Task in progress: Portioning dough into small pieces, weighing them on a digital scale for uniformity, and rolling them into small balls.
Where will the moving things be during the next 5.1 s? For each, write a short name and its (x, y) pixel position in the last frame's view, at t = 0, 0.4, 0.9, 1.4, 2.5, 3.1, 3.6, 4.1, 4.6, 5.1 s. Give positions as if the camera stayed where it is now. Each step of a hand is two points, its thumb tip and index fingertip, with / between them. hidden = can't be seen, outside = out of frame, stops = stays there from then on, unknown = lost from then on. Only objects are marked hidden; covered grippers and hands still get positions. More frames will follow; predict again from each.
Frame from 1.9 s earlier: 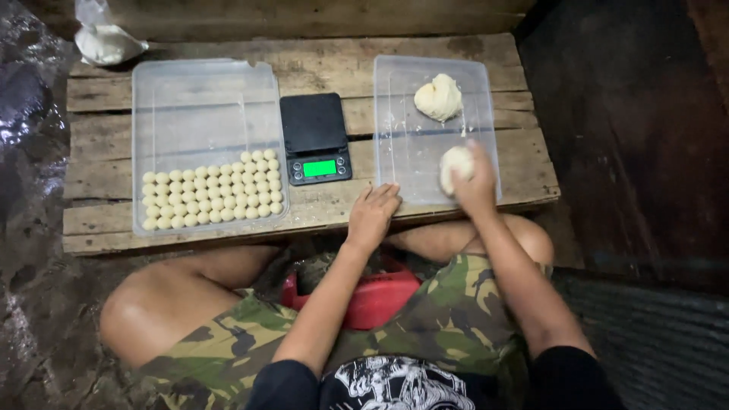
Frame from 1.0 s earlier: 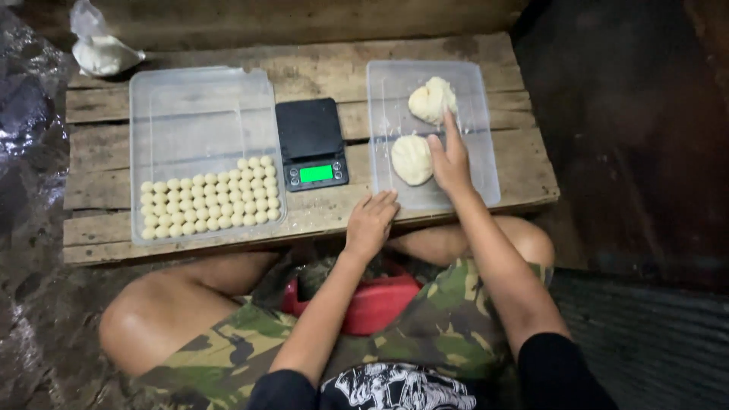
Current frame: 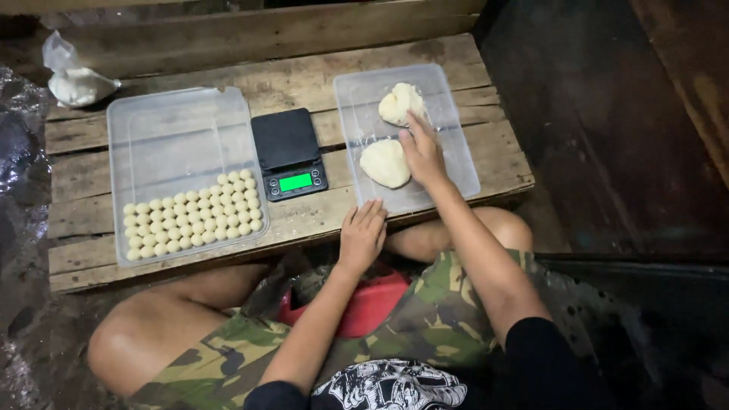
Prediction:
small dough piece: hidden hidden hidden hidden (413, 177) (425, 179) (391, 183) (365, 208) (369, 206) (363, 215)
left hand: (386, 223)/(386, 210) (387, 225)/(388, 209) (388, 193)/(397, 166) (403, 184)/(404, 152) (410, 181)/(410, 156) (407, 180)/(407, 150) (383, 181)/(384, 180) (374, 215)/(361, 198) (368, 210)/(367, 207) (362, 216)/(362, 214)
right hand: (401, 132)/(403, 115) (359, 181)/(359, 144) (399, 187)/(408, 166) (402, 183)/(407, 169) (408, 179)/(411, 171) (435, 181)/(439, 165) (405, 200)/(409, 166) (370, 211)/(368, 204) (373, 208)/(374, 204) (374, 209)/(366, 210)

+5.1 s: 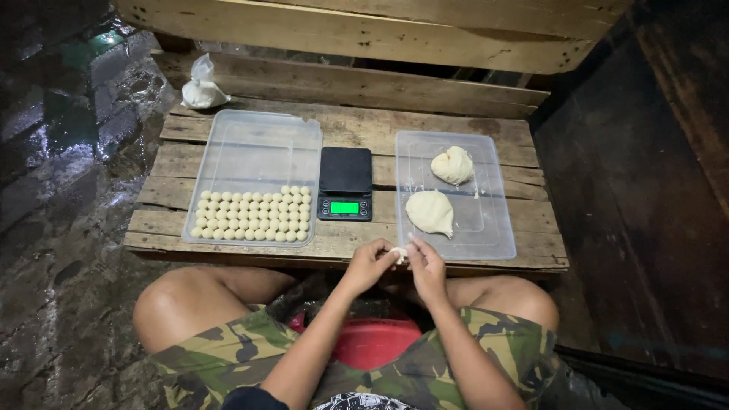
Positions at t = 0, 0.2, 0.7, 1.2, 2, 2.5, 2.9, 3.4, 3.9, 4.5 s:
small dough piece: (399, 254) (398, 253) (349, 186) (347, 176) (347, 176) (347, 176) (347, 176) (357, 187) (382, 241) (385, 243)
left hand: (398, 254)/(397, 253) (399, 255)/(399, 253) (348, 188)/(345, 183) (351, 190)/(354, 182) (395, 304)/(395, 303) (371, 239)/(372, 236) (334, 169)/(333, 161) (358, 187)/(353, 178) (385, 244)/(384, 238) (382, 237)/(382, 232)
right hand: (410, 251)/(402, 250) (403, 249)/(399, 252) (423, 244)/(432, 226) (421, 243)/(429, 227) (425, 242)/(428, 229) (423, 243)/(425, 230) (421, 243)/(424, 230) (406, 244)/(411, 231) (388, 242)/(388, 238) (399, 247)/(398, 247)

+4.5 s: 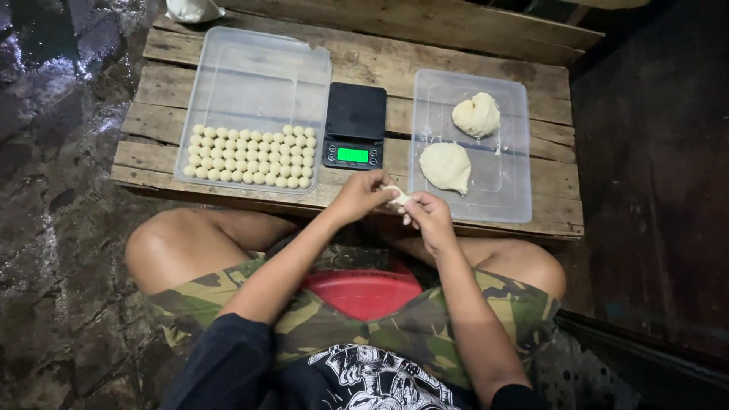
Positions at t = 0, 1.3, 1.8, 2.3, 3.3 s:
small dough piece: (396, 196) (364, 125) stops
left hand: (393, 189)/(393, 184) (360, 229)/(364, 222) (366, 237)/(358, 239) (369, 239)/(363, 241) (355, 139)/(355, 131)
right hand: (409, 201)/(409, 200) (460, 168)/(471, 167) (468, 196)/(484, 187) (435, 203)/(444, 196) (434, 199)/(434, 198)

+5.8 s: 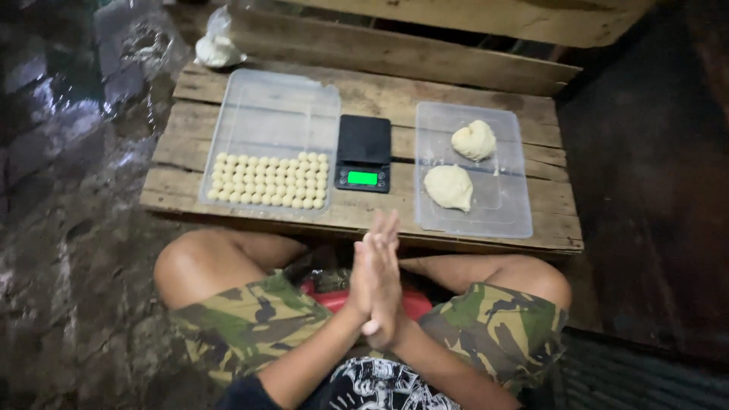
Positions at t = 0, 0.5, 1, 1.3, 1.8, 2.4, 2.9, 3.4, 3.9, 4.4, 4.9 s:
small dough piece: hidden (382, 286) (375, 278) (371, 275) (277, 149) (287, 153) (294, 156) stops
left hand: (360, 243)/(377, 213) (395, 253)/(412, 245) (391, 270)/(405, 257) (374, 260)/(385, 258) (295, 155)/(288, 149) (297, 152)/(293, 153) (341, 178)/(334, 153) (443, 216)/(462, 189) (446, 216)/(463, 185) (450, 219)/(462, 184) (453, 224)/(460, 182)
right hand: (374, 270)/(398, 253) (381, 269)/(403, 236) (391, 291)/(409, 247) (372, 275)/(392, 228) (406, 246)/(420, 218) (414, 246)/(422, 220) (422, 231)/(437, 212) (453, 213)/(454, 199) (455, 216)/(461, 202) (453, 210)/(455, 206) (486, 215)/(490, 206)

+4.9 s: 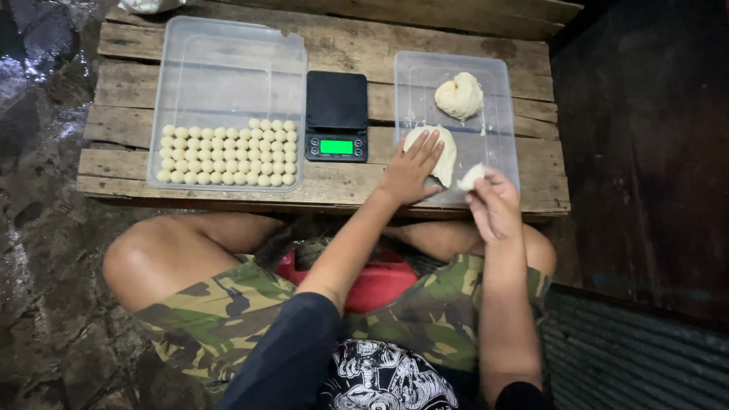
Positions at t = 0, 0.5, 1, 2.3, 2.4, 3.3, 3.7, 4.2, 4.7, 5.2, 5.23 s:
small dough piece: (470, 178) (436, 185) (354, 128) (342, 106) stops
left hand: (437, 190)/(444, 143) (432, 182)/(433, 179) (348, 129)/(354, 125) (350, 256)/(350, 255) (351, 261)/(352, 252) (345, 265)/(342, 247) stops
right hand: (472, 181)/(476, 171) (457, 192)/(464, 166) (446, 185)/(469, 167) (433, 183)/(443, 173) (432, 184)/(442, 174) (427, 174)/(435, 165) (434, 169)/(440, 171) (373, 136)/(373, 109) (340, 108)/(344, 108) (395, 141)/(397, 126) (409, 149)/(407, 133)

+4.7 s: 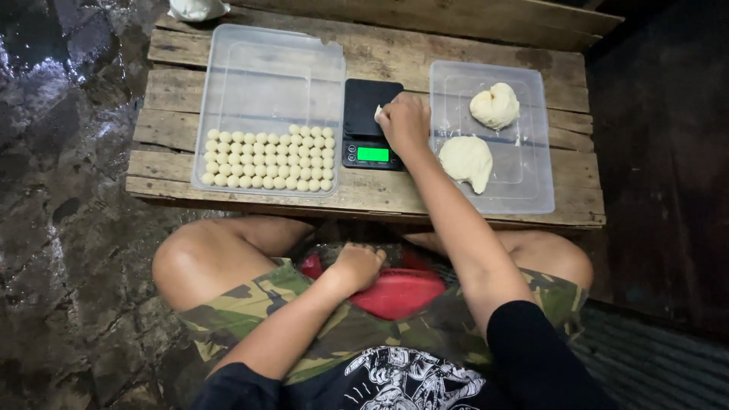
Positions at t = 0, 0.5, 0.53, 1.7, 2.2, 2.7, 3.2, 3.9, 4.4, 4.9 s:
left hand: (378, 270)/(377, 254) (377, 273)/(376, 255) (377, 273)/(376, 255) (383, 183)/(381, 178) (399, 143)/(394, 130) (418, 277)/(413, 275) (407, 276)/(407, 267) (403, 274)/(402, 269) (405, 278)/(407, 274) (409, 281)/(411, 277)
right hand: (379, 117)/(383, 117) (438, 152)/(441, 138) (451, 160)/(451, 144) (487, 200)/(496, 186) (477, 194)/(488, 182) (471, 177)/(476, 180) (416, 123)/(412, 126) (441, 123)/(444, 114) (460, 210)/(468, 206) (457, 201)/(453, 197)

